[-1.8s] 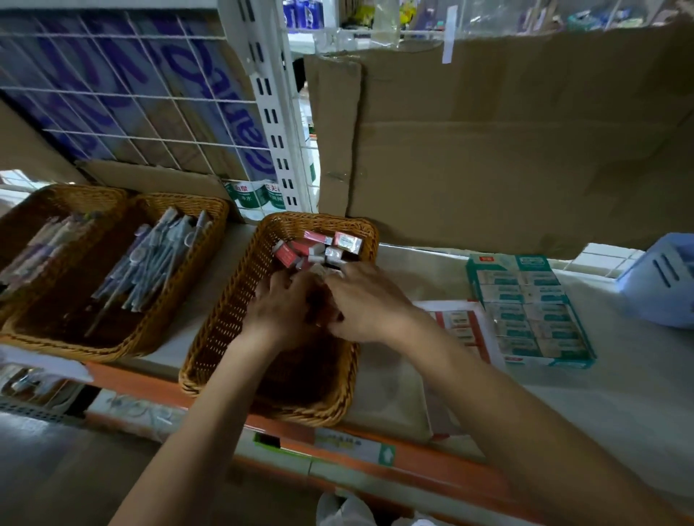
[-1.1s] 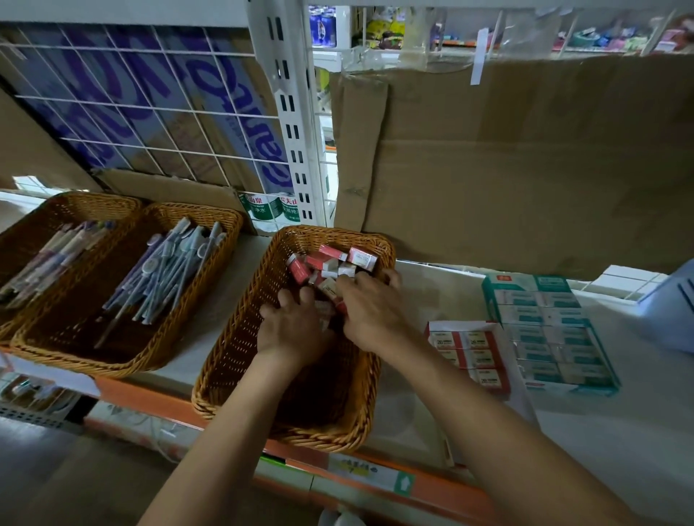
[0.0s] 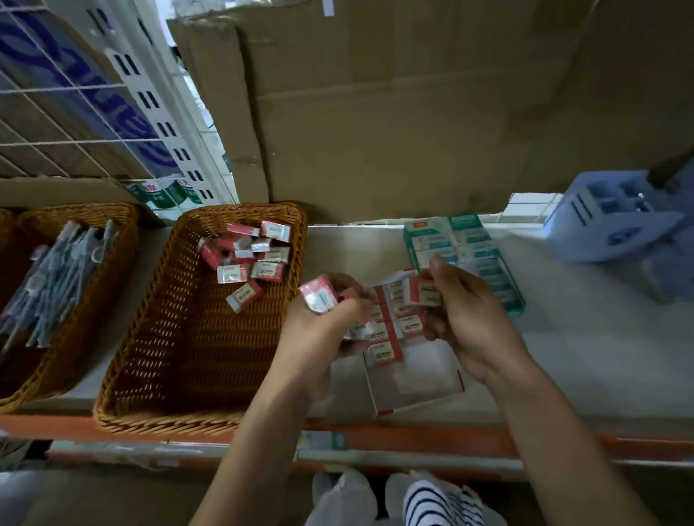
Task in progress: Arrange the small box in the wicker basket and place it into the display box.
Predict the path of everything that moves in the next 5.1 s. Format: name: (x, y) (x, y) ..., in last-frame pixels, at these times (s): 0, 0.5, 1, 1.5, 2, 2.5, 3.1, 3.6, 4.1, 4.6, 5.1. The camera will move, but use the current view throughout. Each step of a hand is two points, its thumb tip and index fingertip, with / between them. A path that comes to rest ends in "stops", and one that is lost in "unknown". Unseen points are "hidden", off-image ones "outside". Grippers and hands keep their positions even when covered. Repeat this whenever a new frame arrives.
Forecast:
bunch of small red-and-white eraser boxes: (325, 297) (348, 313) (353, 314) (347, 321) (342, 323) (346, 322) (356, 340) (350, 326) (351, 328) (360, 337) (366, 326)
small red-and-white eraser box: (424, 292) (431, 316) (423, 339) (416, 344) hidden hidden hidden hidden hidden hidden hidden
small red-and-white eraser box: hidden hidden hidden (382, 339) (388, 331) (378, 309) (395, 354) (387, 372) stops
small red-and-white eraser box: hidden hidden hidden hidden hidden hidden hidden hidden (365, 312) (405, 342) (422, 366)
left hand: (368, 305)/(365, 294) (380, 318)/(385, 313) (381, 322)/(382, 306) (376, 302)/(379, 316) (374, 303)/(379, 323) (380, 312)/(386, 318) (394, 333)/(399, 341) (372, 302)/(374, 297) (357, 307)/(366, 305) (394, 314)/(387, 313) (394, 315)/(394, 298)
right hand: (429, 259)/(404, 279) (420, 290)/(418, 293) (431, 341)/(402, 317) (393, 354)/(386, 311) (391, 343)/(381, 310) (385, 344)/(384, 300) (405, 361)/(379, 328) (383, 380)/(362, 346) (382, 360)/(376, 344) (412, 351)/(390, 314) (426, 382)/(417, 358)

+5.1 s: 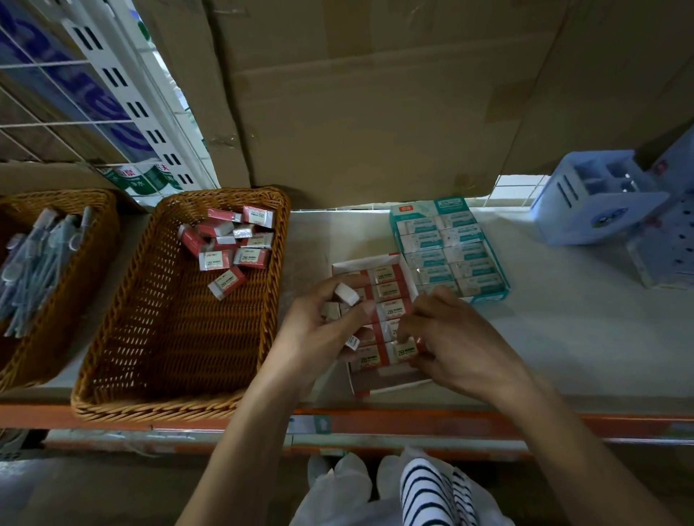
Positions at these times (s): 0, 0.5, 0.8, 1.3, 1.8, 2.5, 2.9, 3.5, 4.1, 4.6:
bunch of small red-and-white eraser boxes: (346, 310) (346, 315) (333, 308) (349, 304) (361, 301) hidden hidden hidden hidden hidden
bunch of small red-and-white eraser boxes: (209, 234) (209, 234) (209, 234) (209, 234) (209, 234) (209, 234) (209, 234) (209, 234) (220, 232) (223, 229)
small red-and-white eraser box: hidden (380, 309) (378, 362) (370, 380) (373, 378) (373, 378) (373, 378) (373, 378) hidden hidden
left hand: (373, 299)/(374, 281) (381, 319)/(371, 287) (352, 311)/(355, 292) (346, 309)/(351, 287) (361, 310)/(358, 285) (369, 340)/(378, 306) (371, 337)/(374, 310) (265, 278)/(262, 245) (237, 275)/(214, 201) (237, 255)/(223, 202)
right hand: (408, 365)/(400, 342) (379, 328)/(373, 292) (380, 368)/(361, 345) (366, 379)/(362, 374) (371, 356)/(382, 353) (405, 369)/(395, 360) (403, 365)/(388, 357) (322, 277)/(316, 261) (239, 247)/(231, 204) (239, 234)/(227, 212)

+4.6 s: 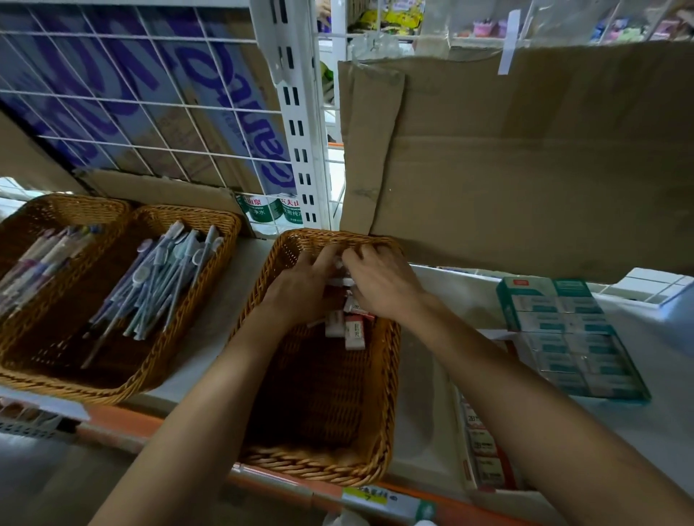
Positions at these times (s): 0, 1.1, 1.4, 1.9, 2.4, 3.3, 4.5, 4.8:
bunch of small red-and-white eraser boxes: (339, 271) (330, 279) (419, 321) (467, 370) (465, 372) (485, 378) (468, 367) (467, 366)
small red-and-white eraser box: hidden (394, 248) (470, 312) (534, 343) (483, 347) hidden hidden hidden
left hand: (343, 298)/(340, 244) (337, 259)/(337, 256) (430, 285)/(447, 290) (479, 344)/(482, 329) (489, 364)/(490, 359) (495, 381)/(506, 344) (494, 364)/(496, 341) (487, 366)/(495, 347)
right hand: (352, 278)/(344, 254) (407, 244)/(399, 234) (431, 305)/(420, 282) (523, 339)/(515, 302) (486, 345)/(476, 330) (496, 365)/(486, 339) (509, 342)/(497, 325) (501, 350)/(496, 341)

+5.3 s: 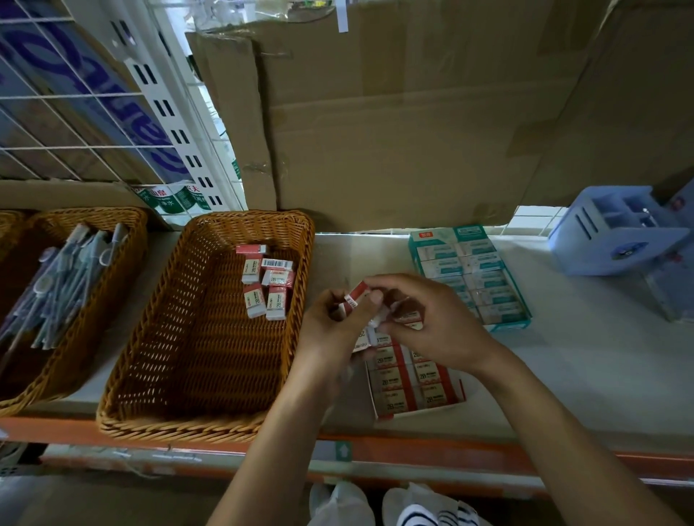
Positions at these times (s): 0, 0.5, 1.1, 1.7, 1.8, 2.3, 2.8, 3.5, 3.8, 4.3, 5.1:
bunch of small red-and-white eraser boxes: (357, 312) (360, 320) (346, 307) (339, 297) (343, 297) (365, 303) (350, 300) (362, 299) (359, 305) (346, 279) (386, 289)
small red-and-white eraser box: hidden hidden hidden (350, 279) (354, 278) (387, 280) (415, 302) hidden hidden hidden hidden
left hand: (378, 289)/(371, 292) (375, 292)/(374, 281) (355, 283)/(358, 281) (341, 280)/(336, 274) (347, 281)/(340, 274) (378, 285)/(374, 277) (362, 291)/(359, 272) (380, 295)/(380, 277) (389, 319)/(384, 290) (354, 283)/(355, 259) (378, 292)/(381, 286)
right hand: (377, 323)/(361, 277) (376, 297)/(386, 281) (386, 298)/(382, 280) (371, 321)/(369, 303) (369, 320)/(367, 302) (398, 283)/(401, 259) (406, 303)/(395, 286) (390, 300)/(378, 265) (386, 286)/(384, 269) (374, 333)/(367, 309) (389, 308)/(388, 278)

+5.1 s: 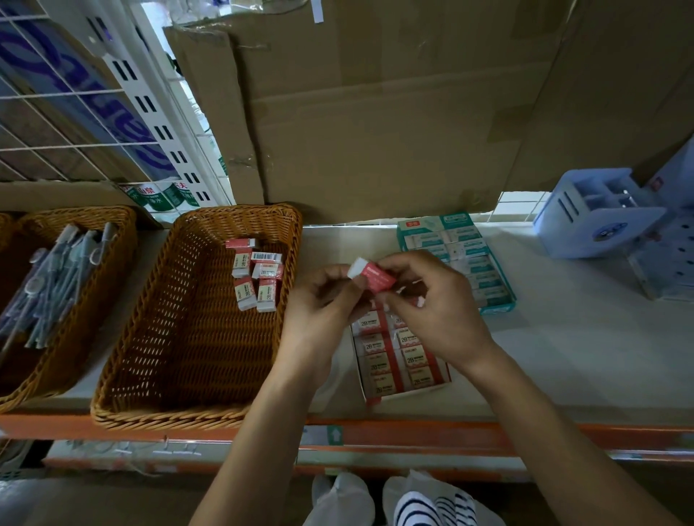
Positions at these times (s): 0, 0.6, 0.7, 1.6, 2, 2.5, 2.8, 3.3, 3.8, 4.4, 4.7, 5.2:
bunch of small red-and-white eraser boxes: (371, 275) (386, 281) (388, 283) hidden hidden hidden hidden hidden hidden hidden hidden hidden
bunch of small red-and-white eraser boxes: (256, 274) (256, 274) (256, 274) (256, 274) (256, 274) (249, 266) (241, 263) (241, 262) (226, 236) (317, 296) (341, 314) (341, 320)
small red-and-white eraser box: hidden hidden hidden hidden hidden hidden hidden hidden hidden hidden (391, 280) (385, 293)
small red-and-white eraser box: hidden hidden hidden hidden hidden hidden hidden hidden hidden hidden (368, 311) (368, 326)
left hand: (363, 279)/(366, 272) (380, 298)/(375, 269) (381, 296)/(377, 268) (378, 311)/(376, 292) (267, 304)/(248, 260) (253, 291)/(227, 266) (254, 295)/(217, 271) (235, 277)/(224, 250) (240, 260)/(239, 230) (330, 287)/(336, 266) (369, 307)/(362, 278) (360, 317)/(367, 289)
right hand: (374, 294)/(372, 265) (394, 289)/(393, 253) (392, 291)/(384, 262) (394, 308)/(387, 293) (286, 274)/(276, 260) (266, 273)/(223, 235) (256, 281)/(227, 236) (255, 273)/(236, 230) (218, 256)/(221, 193) (327, 293)/(309, 259) (394, 265)/(382, 254) (376, 318)/(363, 257)

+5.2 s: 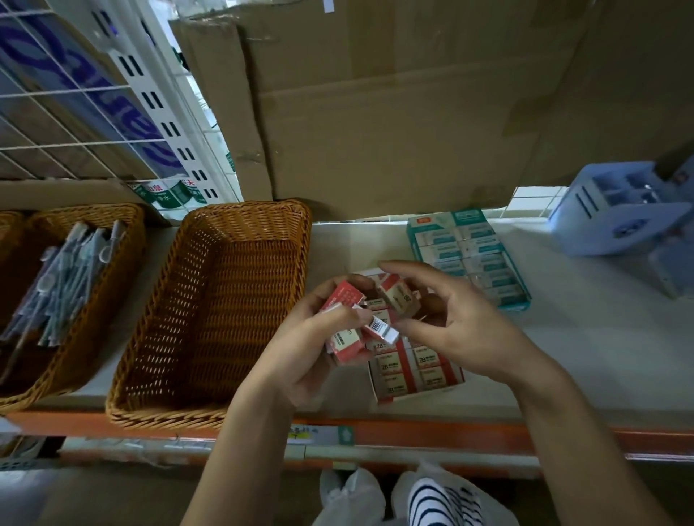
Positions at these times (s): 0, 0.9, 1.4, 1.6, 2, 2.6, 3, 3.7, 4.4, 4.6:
bunch of small red-and-white eraser boxes: (352, 322) (335, 315) (336, 314) (339, 316) (354, 317) (354, 313) (372, 325) (360, 309) (368, 323) (354, 324)
small red-and-white eraser box: (397, 294) (388, 340) (379, 340) (384, 340) (384, 340) (384, 340) (384, 340) (384, 340) hidden hidden
small red-and-white eraser box: (380, 329) (362, 318) (363, 311) (371, 318) (385, 313) (397, 308) (411, 298) (424, 330) hidden hidden
left hand: (372, 319)/(378, 290) (356, 306)/(353, 279) (353, 295)/(349, 280) (364, 303)/(349, 283) (382, 304)/(371, 286) (385, 299)/(372, 278) (403, 319)/(403, 289) (373, 288)/(378, 273) (382, 301)/(379, 296) (367, 296)/(373, 289)
right hand: (387, 319)/(375, 257) (365, 354)/(382, 312) (380, 339)/(385, 322) (372, 340)/(373, 301) (392, 321)/(393, 308) (391, 322)/(402, 292) (404, 323)/(398, 263) (424, 336)/(423, 312) (384, 347)/(364, 286) (390, 332)/(379, 292)

